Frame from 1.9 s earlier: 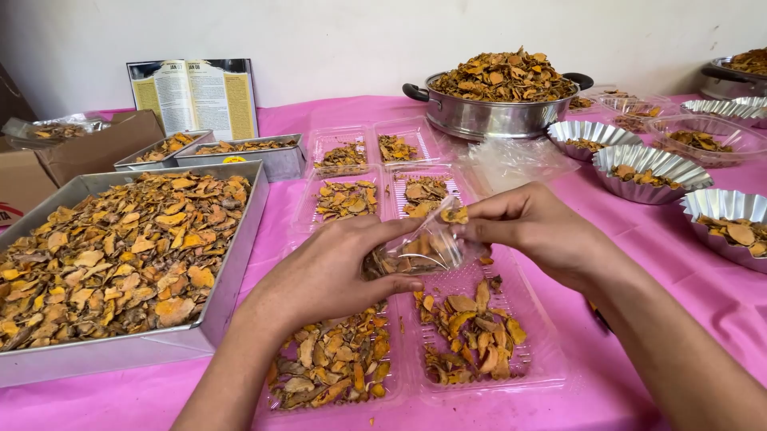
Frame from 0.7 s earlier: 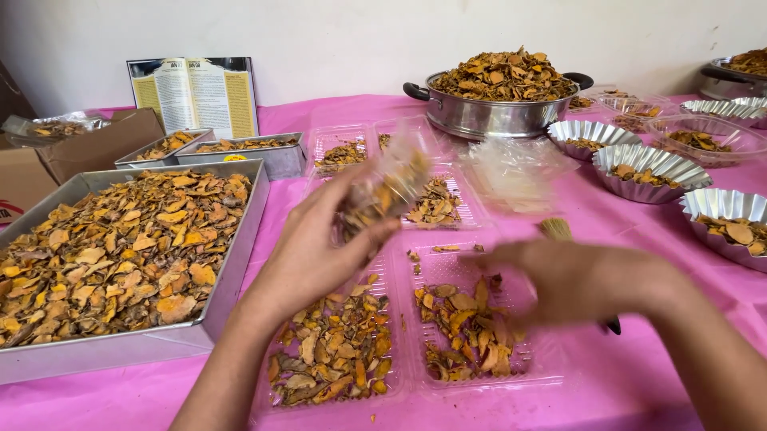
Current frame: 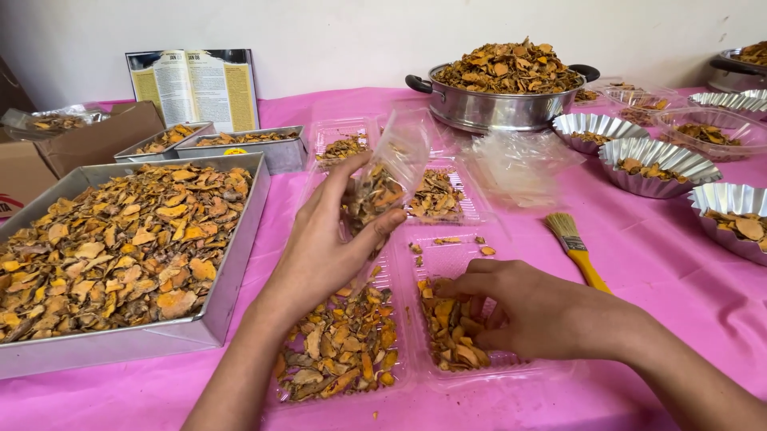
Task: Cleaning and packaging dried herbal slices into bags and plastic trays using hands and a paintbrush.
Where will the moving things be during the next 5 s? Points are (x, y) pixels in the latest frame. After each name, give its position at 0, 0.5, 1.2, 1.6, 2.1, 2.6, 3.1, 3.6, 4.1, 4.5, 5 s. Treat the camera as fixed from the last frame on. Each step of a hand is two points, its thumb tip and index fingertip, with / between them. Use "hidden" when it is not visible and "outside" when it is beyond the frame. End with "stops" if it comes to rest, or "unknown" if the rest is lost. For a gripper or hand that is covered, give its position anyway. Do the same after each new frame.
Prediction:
clear zip bag of herbal slices: (383, 186) (395, 194) (394, 197) (397, 215) (412, 231) (412, 228) (418, 232) (427, 240) (427, 241) (418, 236) (426, 236)
handful of dried herbal slices: (453, 323) (445, 327) (440, 322) (444, 310) (495, 194) (483, 196) (478, 215) (453, 221) (458, 221) (435, 222) hidden
left hand: (401, 218)/(371, 157) (409, 227)/(386, 163) (407, 228)/(385, 164) (406, 253)/(389, 186) (410, 272)/(397, 195) (412, 262)/(400, 197) (421, 261)/(408, 202) (421, 279)/(413, 249) (420, 276)/(415, 215) (415, 272)/(404, 200) (433, 274)/(418, 191)
right hand: (479, 338)/(422, 289) (452, 372)/(413, 289) (430, 355)/(412, 307) (443, 333)/(427, 298) (498, 204)/(488, 177) (485, 206)/(475, 185) (478, 222)/(466, 213) (459, 214)/(441, 219) (481, 216)/(445, 216) (454, 215)/(449, 203) (469, 235)/(452, 225)

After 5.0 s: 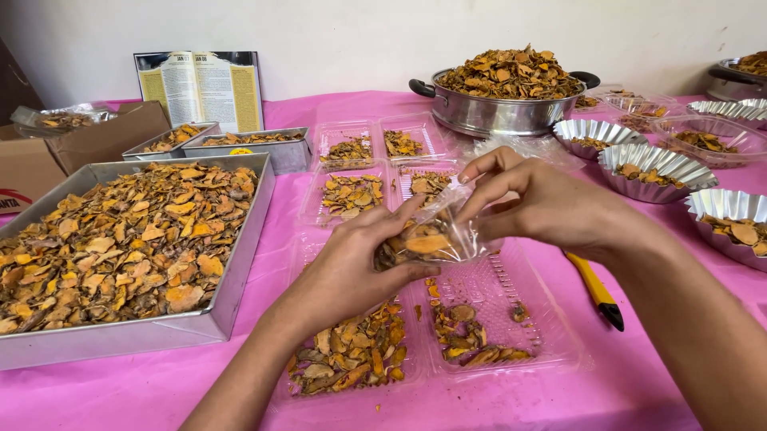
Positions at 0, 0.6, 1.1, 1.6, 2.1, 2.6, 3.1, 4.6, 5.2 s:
clear zip bag of herbal slices: (429, 236) (444, 253) (436, 260) (443, 236) (374, 196) (398, 218) (406, 220) (419, 247) (422, 248)
handful of dried herbal slices: (459, 329) (459, 329) (459, 329) (459, 329) (459, 329) (437, 322) (439, 331) (477, 202) (456, 215)
left hand: (436, 273)/(422, 192) (447, 297)/(438, 251) (459, 292)/(451, 238) (450, 274)/(429, 182) (389, 226)/(363, 174) (411, 248)/(392, 189) (418, 247)/(394, 189) (437, 298)/(412, 207) (442, 287)/(421, 213)
right hand: (472, 236)/(455, 226) (486, 155)/(474, 153) (451, 237)/(436, 218) (470, 197)/(479, 182) (478, 312)/(454, 278) (454, 336)/(431, 297) (441, 369)/(420, 284) (474, 222)/(464, 201) (454, 235)/(461, 234)

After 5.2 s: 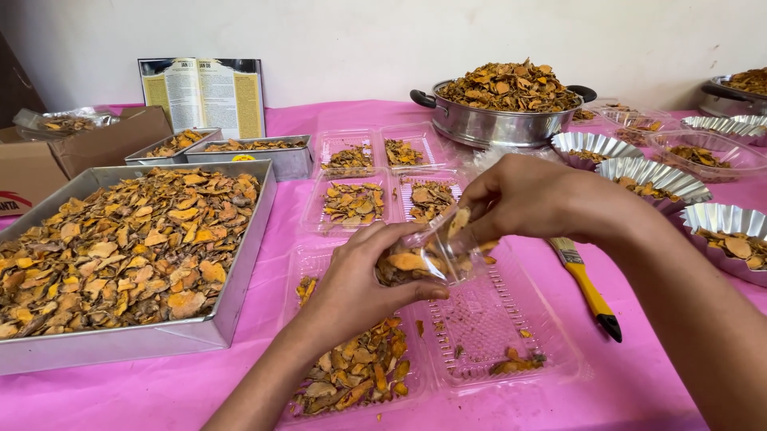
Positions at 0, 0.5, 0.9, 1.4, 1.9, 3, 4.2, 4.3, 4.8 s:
clear zip bag of herbal slices: (424, 257) (424, 249) (425, 244) (398, 221) (402, 229) (411, 234) (414, 235) stops
handful of dried herbal slices: (465, 227) (445, 233) hidden hidden hidden hidden hidden hidden hidden
small pinch of dried herbal slices: (516, 362) (516, 362) (516, 362) (516, 362) (516, 362) (537, 371) (517, 369) (514, 373) (508, 227)
left hand: (445, 296)/(424, 223) (447, 288)/(411, 217) (446, 285)/(410, 211) (421, 250)/(380, 189) (425, 262)/(381, 199) (430, 270)/(391, 210) (434, 270)/(395, 207) (433, 272)/(395, 207) (436, 277)/(399, 208)
right hand: (457, 245)/(464, 244) (455, 221)/(433, 211) (463, 217)/(458, 215) (507, 305)/(496, 290) (536, 351)/(513, 330) (559, 394)/(543, 378) (508, 397)/(497, 389) (508, 387)/(498, 391) (507, 243)/(484, 224)

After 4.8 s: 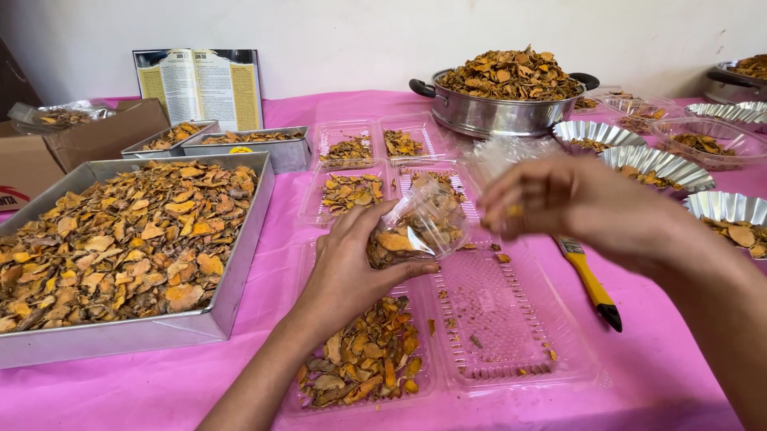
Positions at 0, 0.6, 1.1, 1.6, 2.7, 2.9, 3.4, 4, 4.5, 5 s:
clear zip bag of herbal slices: (415, 230) (409, 232) (411, 230) (417, 238) (420, 238) (419, 237) (417, 236) (404, 227) (388, 226) (382, 217)
left hand: (434, 268)/(397, 198) (431, 264)/(400, 197) (432, 267)/(394, 200) (435, 274)/(403, 206) (437, 276)/(406, 204) (436, 276)/(406, 206) (437, 273)/(403, 203) (427, 263)/(387, 191) (414, 272)/(396, 215) (422, 267)/(386, 193)
right hand: (505, 233)/(482, 214) (444, 191)/(429, 153) (522, 263)/(485, 255) (518, 256)/(503, 261) (430, 271)/(417, 253) (421, 280)/(412, 262) (484, 190)/(475, 167) (434, 183)/(426, 195) (441, 191)/(421, 185) (425, 191)/(415, 187)

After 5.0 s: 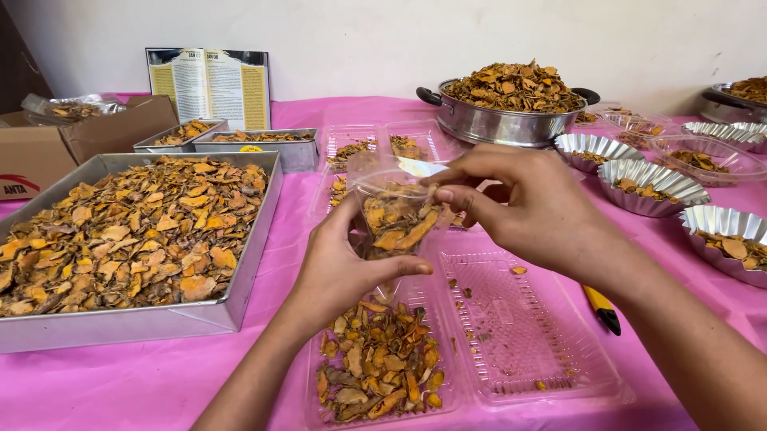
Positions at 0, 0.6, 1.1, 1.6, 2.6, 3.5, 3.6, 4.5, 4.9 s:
clear zip bag of herbal slices: (395, 218) (404, 205) (408, 205) (404, 258) (404, 237) (421, 261) (422, 259) (399, 290) (405, 293)
left hand: (433, 266)/(398, 195) (387, 227)/(377, 185) (370, 209)/(395, 220) (381, 202)/(416, 200) (367, 175)/(409, 159) (437, 217)/(437, 218) (440, 210)/(440, 211) (420, 217)/(420, 209) (408, 216)/(402, 216)
right hand: (438, 194)/(428, 190) (459, 179)/(468, 178) (452, 201)/(464, 158) (449, 240)/(426, 241) (448, 243)/(422, 228) (444, 225)/(441, 221) (449, 221)/(451, 221) (425, 241)/(437, 254) (422, 232)/(433, 246)

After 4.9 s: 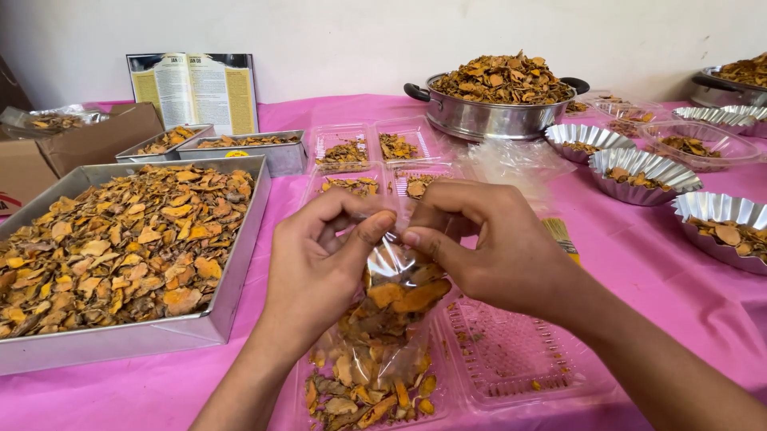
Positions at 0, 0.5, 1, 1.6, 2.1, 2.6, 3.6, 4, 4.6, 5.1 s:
clear zip bag of herbal slices: (389, 299) (384, 298) (362, 318) (373, 316) (380, 325) (366, 255) (260, 201) stops
left hand: (390, 219)/(384, 219) (374, 208)/(382, 204) (361, 226)/(353, 232) (315, 201)/(333, 250) (375, 213)/(408, 225) (323, 193)/(314, 228) (235, 180)/(233, 170) (247, 184)/(218, 168) (261, 186)/(222, 171) (215, 215)/(209, 222)
right hand: (405, 236)/(417, 249) (405, 249)/(408, 257) (401, 250)/(413, 273) (416, 233)/(418, 250) (388, 245)/(409, 270) (429, 200)/(420, 214) (462, 203)/(441, 236) (458, 225)/(441, 256) (465, 238)/(451, 268) (486, 249)/(477, 275)

